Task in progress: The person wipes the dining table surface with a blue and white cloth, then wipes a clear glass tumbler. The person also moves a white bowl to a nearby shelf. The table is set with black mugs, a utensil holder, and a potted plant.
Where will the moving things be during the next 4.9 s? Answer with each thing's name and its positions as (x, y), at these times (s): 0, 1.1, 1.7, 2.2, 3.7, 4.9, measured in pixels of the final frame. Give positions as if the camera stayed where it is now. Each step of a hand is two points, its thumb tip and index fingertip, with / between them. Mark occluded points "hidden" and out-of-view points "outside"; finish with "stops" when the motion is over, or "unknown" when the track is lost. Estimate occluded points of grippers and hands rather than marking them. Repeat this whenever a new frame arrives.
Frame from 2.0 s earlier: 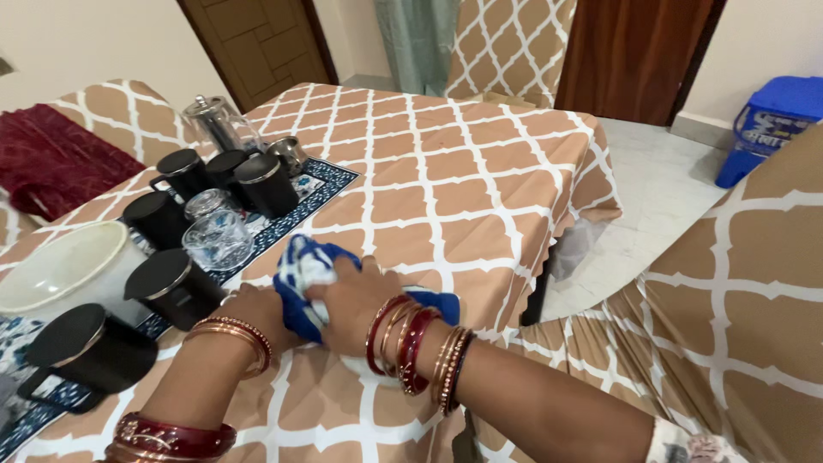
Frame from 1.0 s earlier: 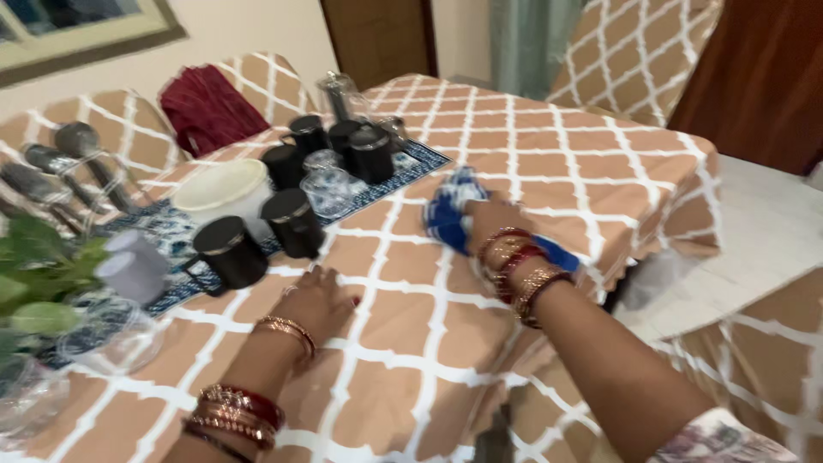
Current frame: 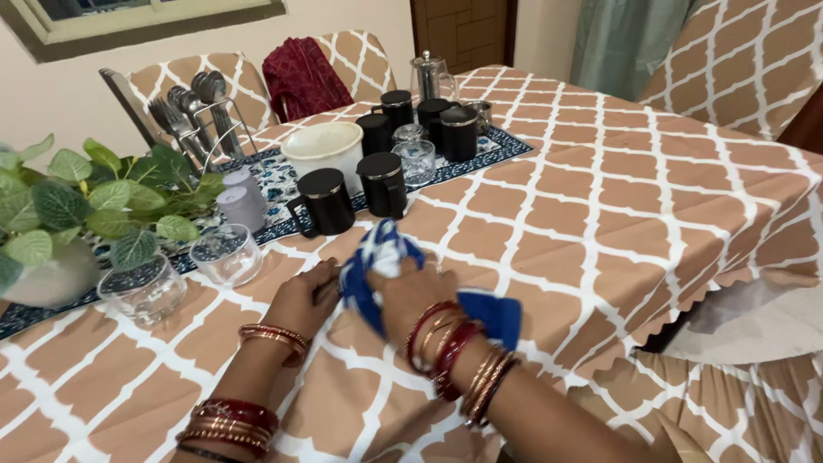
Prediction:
blue and white cloth: (392, 277) (526, 211) (569, 180) (547, 176) (515, 200) (289, 305)
left hand: (341, 288)/(340, 262) (338, 289)/(338, 267) (449, 229)/(449, 220) (472, 219)/(457, 199) (391, 284)/(385, 262) (202, 321)/(198, 305)
right hand: (392, 312)/(369, 277) (524, 219)/(529, 196) (561, 192)/(579, 178) (537, 200)/(548, 192) (535, 217)/(528, 195) (282, 345)/(273, 329)

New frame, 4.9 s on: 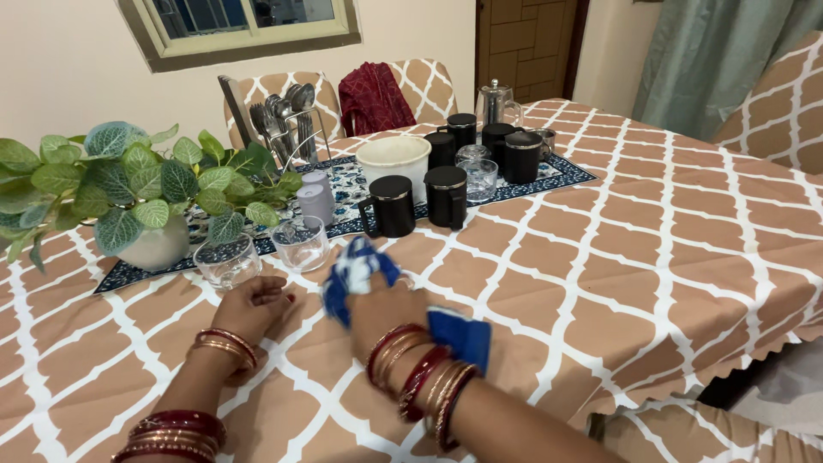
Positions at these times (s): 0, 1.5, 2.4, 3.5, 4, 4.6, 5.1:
blue and white cloth: (373, 289) (427, 298) (388, 303) (457, 251) (501, 251) (500, 247) (439, 45)
black mug with steel rim: (392, 206) (392, 206) (392, 206) (408, 197) (434, 209) (454, 199) (458, 197)
black mug with steel rim: (445, 197) (445, 197) (445, 197) (445, 197) (454, 189) (481, 186) (482, 185)
left hand: (287, 299)/(283, 285) (296, 303)/(300, 282) (320, 274)/(331, 257) (436, 190)/(400, 167) (456, 204)/(430, 179) (468, 205)/(440, 164) (370, 243)/(363, 231)
right hand: (365, 323)/(356, 309) (400, 338)/(400, 315) (383, 283)/(369, 252) (474, 287)/(458, 258) (513, 256)/(505, 232) (513, 264)/(506, 236) (436, 106)/(452, 27)

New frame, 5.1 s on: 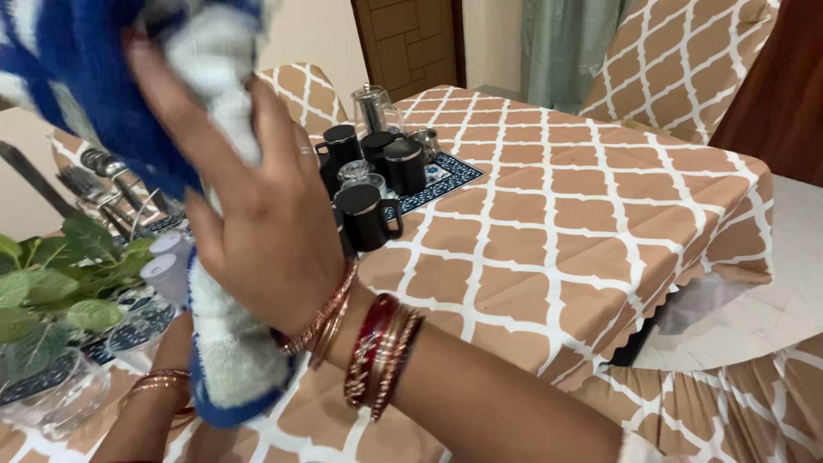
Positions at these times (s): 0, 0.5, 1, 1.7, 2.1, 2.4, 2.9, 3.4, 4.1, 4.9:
blue and white cloth: (161, 129) (174, 154) (147, 220) (254, 374) (257, 365) (140, 241) (195, 268) (369, 364) (479, 78) (517, 195)
left hand: (238, 316)/(231, 300) (231, 338)/(225, 320) (232, 336)/(226, 332) (241, 337)/(227, 335) (243, 335)/(235, 326) (243, 345)/(229, 333) (234, 346)/(226, 339) (259, 335)/(254, 325) (456, 261)/(436, 224) (487, 273)/(466, 238)
right hand: (202, 198)/(159, 110) (199, 261)/(168, 177) (207, 297)/(140, 233) (236, 324)/(215, 292) (237, 359)/(245, 325) (219, 282)/(157, 234) (240, 343)/(212, 301) (386, 346)/(363, 338) (491, 119)/(499, 69) (499, 215)/(517, 197)

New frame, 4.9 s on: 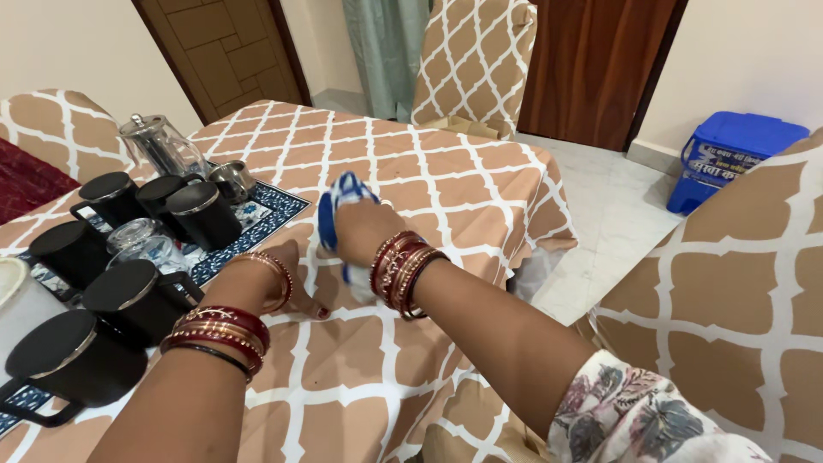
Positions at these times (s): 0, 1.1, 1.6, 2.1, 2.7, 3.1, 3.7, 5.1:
blue and white cloth: (345, 221) (372, 179) (457, 151) (392, 185) (288, 286) (314, 315) outside outside
left hand: (328, 323)/(303, 281) (308, 320)/(313, 218) (308, 325)/(321, 233) (315, 314)/(310, 268) (238, 390)/(228, 369) outside outside outside
right hand: (327, 250)/(347, 223) (373, 188)/(369, 172) (421, 159)/(429, 150) (379, 207)/(379, 192) (294, 260)/(290, 233) (288, 349)/(303, 288) outside outside

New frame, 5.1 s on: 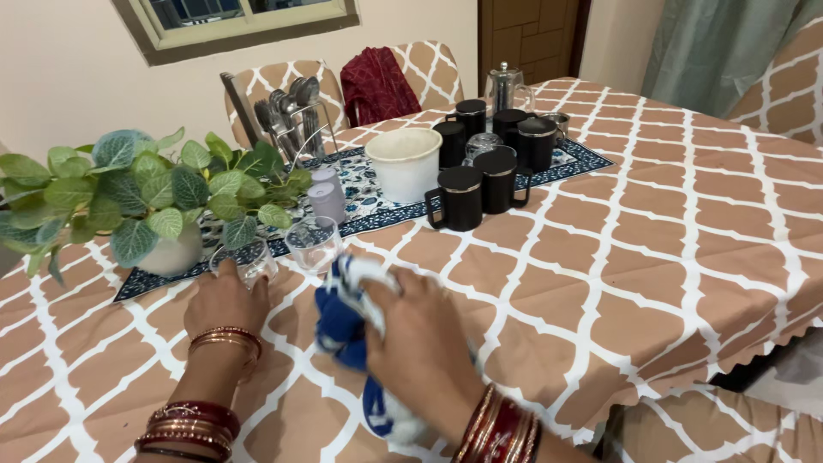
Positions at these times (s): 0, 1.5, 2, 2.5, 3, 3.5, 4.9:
blue and white cloth: (360, 328) (450, 328) (447, 309) (444, 303) (381, 285) (409, 276) (418, 266)
clear glass tumbler: (244, 261) (387, 257) (374, 258) (363, 245) (350, 232) (337, 218) (337, 225)
left hand: (265, 280)/(231, 275) (384, 260)/(379, 246) (379, 262)/(383, 246) (366, 270)/(366, 261) (302, 217)/(322, 214) (334, 183)/(351, 194) (317, 181)/(332, 190)
right hand: (371, 331)/(366, 284) (437, 213)/(430, 211) (389, 222)/(383, 211) (364, 240)/(386, 249) (325, 252)/(340, 237) (412, 256)/(386, 213) (419, 183)/(461, 167)

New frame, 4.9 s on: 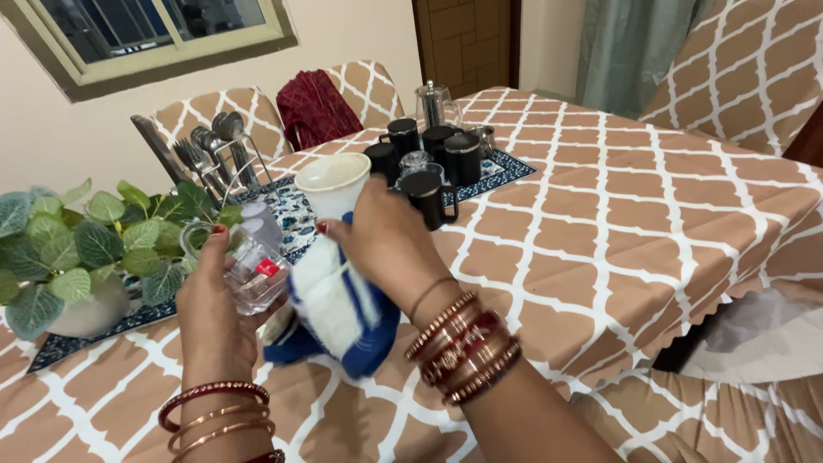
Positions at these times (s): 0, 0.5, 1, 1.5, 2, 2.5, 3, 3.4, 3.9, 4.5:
blue and white cloth: (334, 309) (297, 285) (265, 260) (255, 270) (267, 279) (254, 278) (258, 259) (255, 240) (257, 241) (263, 237)
clear glass tumbler: (249, 274) (218, 230) (202, 192) (200, 208) (198, 225) (196, 244) (194, 231) (192, 222) (191, 212) (204, 187)
left hand: (217, 235)/(240, 239) (195, 179)/(226, 194) (211, 153)/(224, 181) (198, 145)/(222, 167) (214, 180)/(229, 187) (214, 180)/(222, 210) (204, 159)/(223, 174) (171, 181)/(180, 194) (155, 196)/(168, 206) (151, 177)/(171, 194)
right hand: (326, 225)/(370, 204) (209, 188)/(219, 188) (171, 244)/(195, 216) (207, 153)/(230, 184) (216, 177)/(230, 202) (184, 319)/(200, 243) (195, 187)/(227, 189) (184, 181)/(210, 145) (213, 190)/(237, 160) (214, 208)/(255, 178)

